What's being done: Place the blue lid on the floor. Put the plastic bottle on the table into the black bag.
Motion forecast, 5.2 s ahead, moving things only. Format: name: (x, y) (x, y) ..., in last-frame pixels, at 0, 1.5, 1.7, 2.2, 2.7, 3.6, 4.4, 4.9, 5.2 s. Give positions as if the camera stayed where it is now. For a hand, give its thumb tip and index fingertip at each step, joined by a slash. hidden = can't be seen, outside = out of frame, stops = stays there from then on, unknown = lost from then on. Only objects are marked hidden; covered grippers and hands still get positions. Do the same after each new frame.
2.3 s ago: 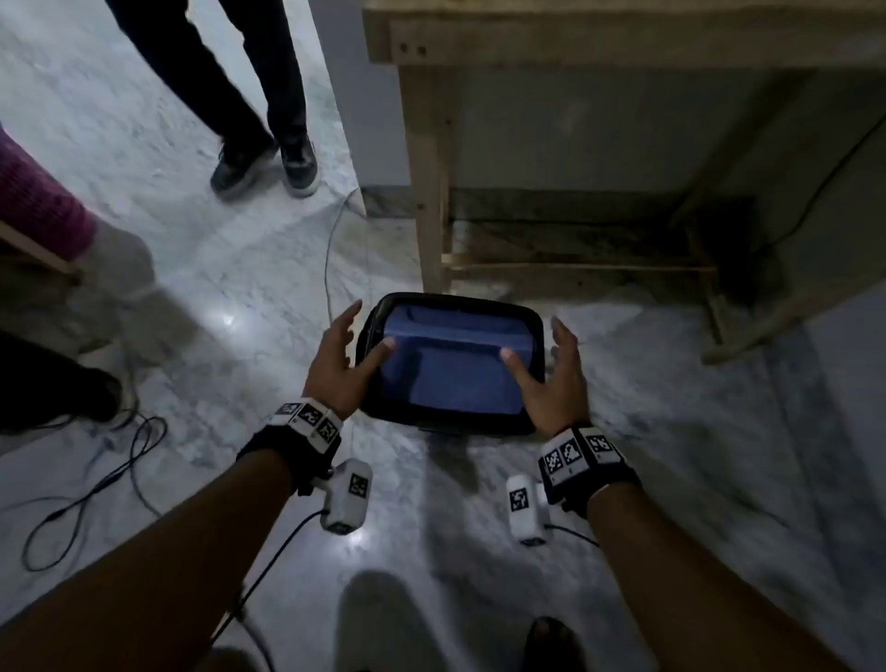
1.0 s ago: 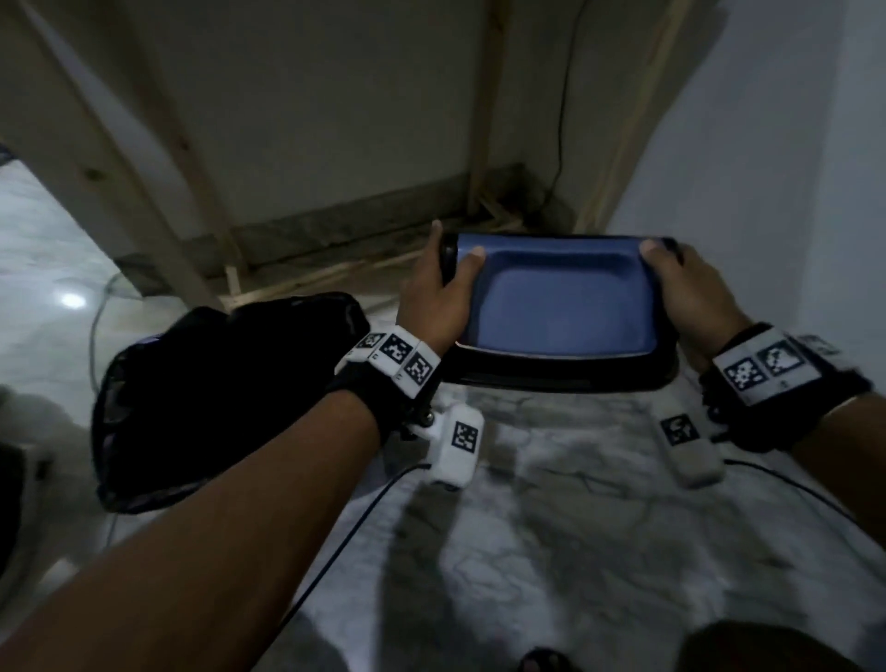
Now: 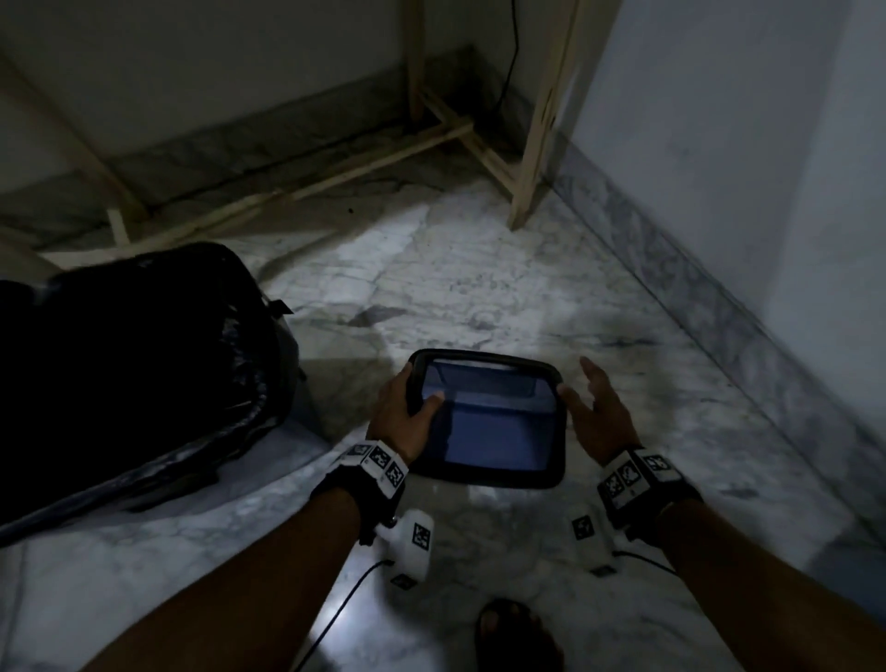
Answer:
blue lid with black rim: (487, 418) (429, 360) stops

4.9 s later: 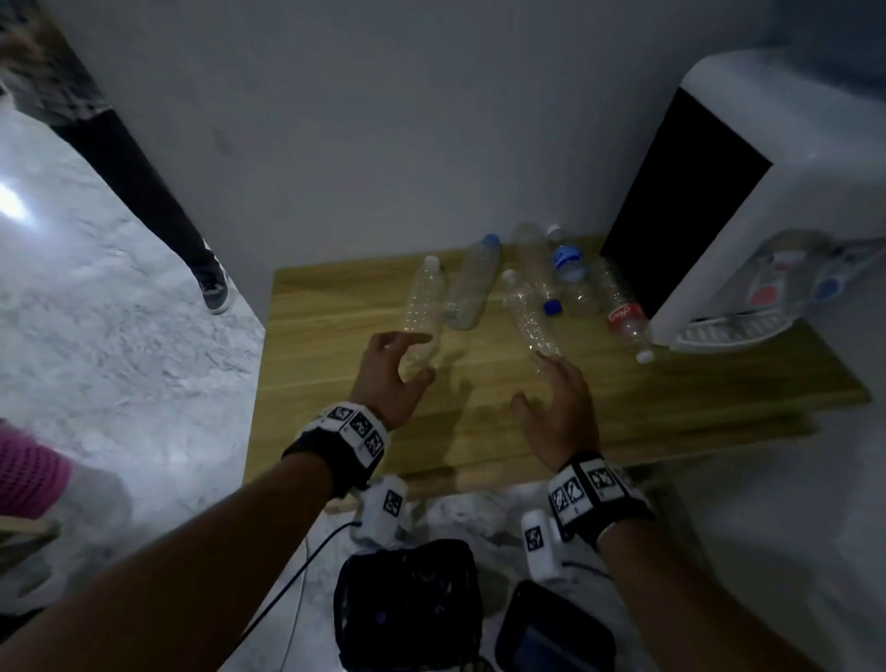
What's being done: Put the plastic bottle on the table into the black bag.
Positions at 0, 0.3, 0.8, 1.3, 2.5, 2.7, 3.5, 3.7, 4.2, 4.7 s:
clear bottle with white cap: (424, 308) (424, 308) (408, 313) (385, 508) hidden hidden hidden hidden hidden hidden
ribbed clear bottle with white cap: (530, 319) (530, 319) (533, 323) (527, 533) hidden hidden hidden hidden hidden hidden
clear bottle with light blue cap: (472, 283) (472, 283) (472, 283) (472, 283) (472, 283) (472, 283) (472, 283) (472, 283) (472, 283) (450, 327)
smooth clear bottle with dark blue cap: (536, 266) (536, 266) (536, 266) (536, 266) (536, 266) (536, 266) (536, 266) (536, 266) (536, 266) (528, 319)
left hand: (432, 374)/(429, 343) (438, 345)/(427, 299) (413, 348)/(401, 307) (352, 568)/(354, 506) (350, 633)/(339, 608) (349, 647)/(344, 616) (439, 405)/(442, 374) (463, 338)/(457, 304) (473, 320)/(476, 281) (439, 349)/(433, 317)
right hand: (517, 397)/(533, 356) (521, 364)/(534, 314) (534, 367)/(545, 321) (526, 600)/(548, 529) (442, 622)/(458, 596) (448, 621)/(461, 589) (547, 407)/(560, 370) (534, 334)/(548, 300) (512, 295)/(515, 260) (536, 352)/(539, 313)

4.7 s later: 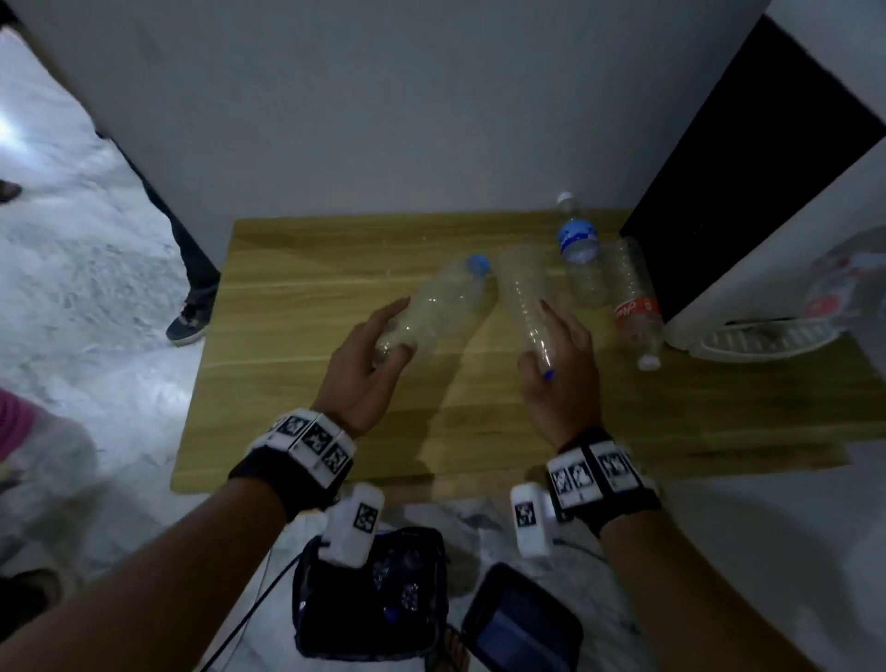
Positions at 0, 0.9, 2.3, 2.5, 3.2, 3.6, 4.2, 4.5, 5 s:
clear bottle with light blue cap: (432, 310) outside hidden hidden hidden hidden hidden hidden hidden
smooth clear bottle with dark blue cap: (526, 308) outside hidden hidden hidden hidden hidden hidden hidden
clear bottle with blue label: (580, 248) (580, 248) (580, 248) (580, 248) (580, 248) (574, 243) (539, 293) (456, 399) (268, 654)
clear bottle with red label: (634, 301) (634, 301) (634, 301) (634, 301) (634, 301) (624, 282) (617, 321) (576, 426) outside
left hand: (410, 343)/(408, 300) outside outside/(261, 624) (291, 617)/(303, 564) (602, 308)/(589, 274) (613, 290)/(604, 256) (549, 320)/(556, 292) (449, 474)/(457, 411) outside
right hand: (531, 354)/(540, 305) outside (412, 658)/(424, 602) (471, 625)/(485, 565) (641, 344)/(665, 300) (615, 341)/(620, 290) (615, 360)/(639, 312) (578, 491)/(604, 429) outside

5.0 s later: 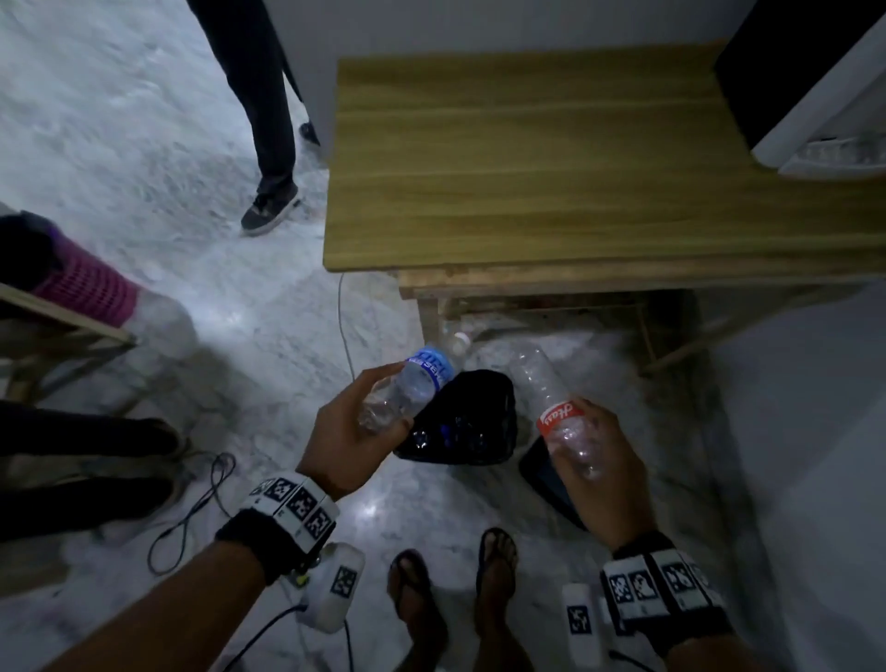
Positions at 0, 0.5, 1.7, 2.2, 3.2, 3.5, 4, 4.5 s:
blue lid with black rim: (545, 481) (545, 481) (545, 481) (572, 473) (611, 461) (587, 434) (461, 387) (452, 390)
clear bottle with blue label: (413, 382) (403, 442) (438, 405) (438, 405) (438, 405) (438, 405) hidden hidden
clear bottle with red label: (556, 412) (489, 440) (475, 409) (475, 409) (475, 409) (475, 409) hidden hidden
left hand: (409, 423)/(404, 370) (411, 454)/(397, 432) (515, 500)/(515, 481) (559, 476)/(552, 453) (592, 445)/(593, 425) (558, 431)/(556, 403) (419, 405)/(408, 384) (409, 405)/(398, 386)
right hand: (555, 448)/(575, 401) (489, 456)/(499, 429) (596, 520)/(608, 510) (611, 509)/(627, 510) (666, 499)/(686, 494) (650, 474)/(671, 460) (509, 407)/(526, 387) (491, 403)/(506, 387)

